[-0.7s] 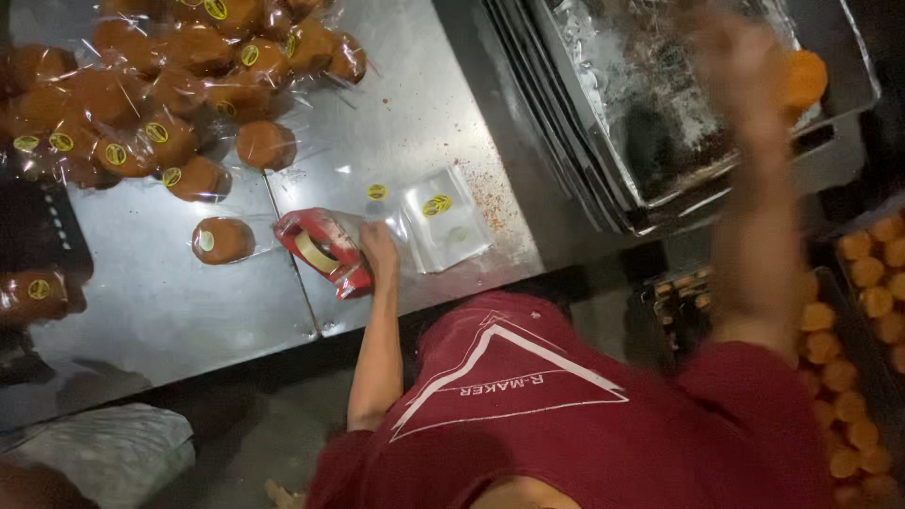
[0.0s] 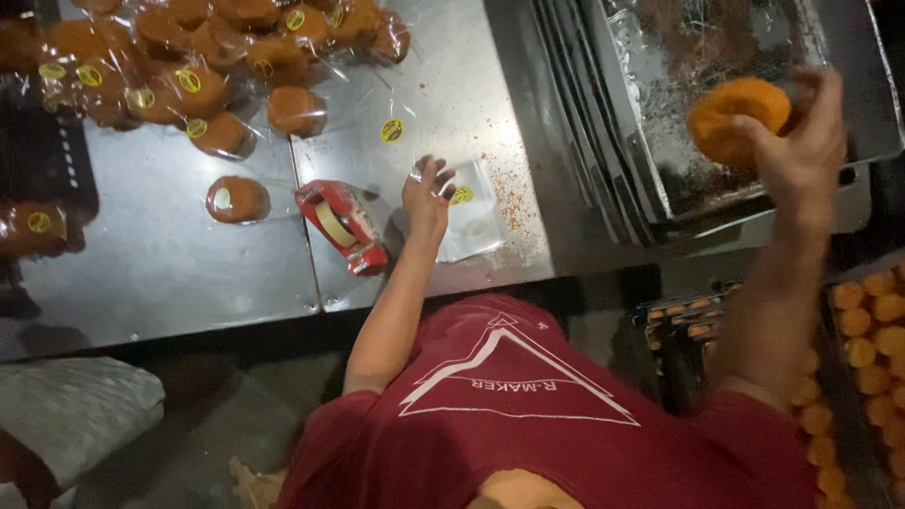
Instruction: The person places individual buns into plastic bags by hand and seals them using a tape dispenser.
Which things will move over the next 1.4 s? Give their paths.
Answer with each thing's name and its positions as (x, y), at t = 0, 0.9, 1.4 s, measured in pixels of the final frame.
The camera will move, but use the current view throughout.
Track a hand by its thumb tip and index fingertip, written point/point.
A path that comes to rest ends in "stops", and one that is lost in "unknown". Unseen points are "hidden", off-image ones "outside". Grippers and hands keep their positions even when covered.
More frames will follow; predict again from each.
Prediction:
round golden bun: (738, 119) (475, 168) (472, 145)
clear plastic bag with yellow sticker: (397, 136) (433, 148) (475, 148)
left hand: (430, 167)/(432, 164) (476, 178)/(472, 181) (488, 201)/(476, 182)
right hand: (733, 136)/(780, 87) (490, 177)/(501, 161) (515, 153)/(501, 135)

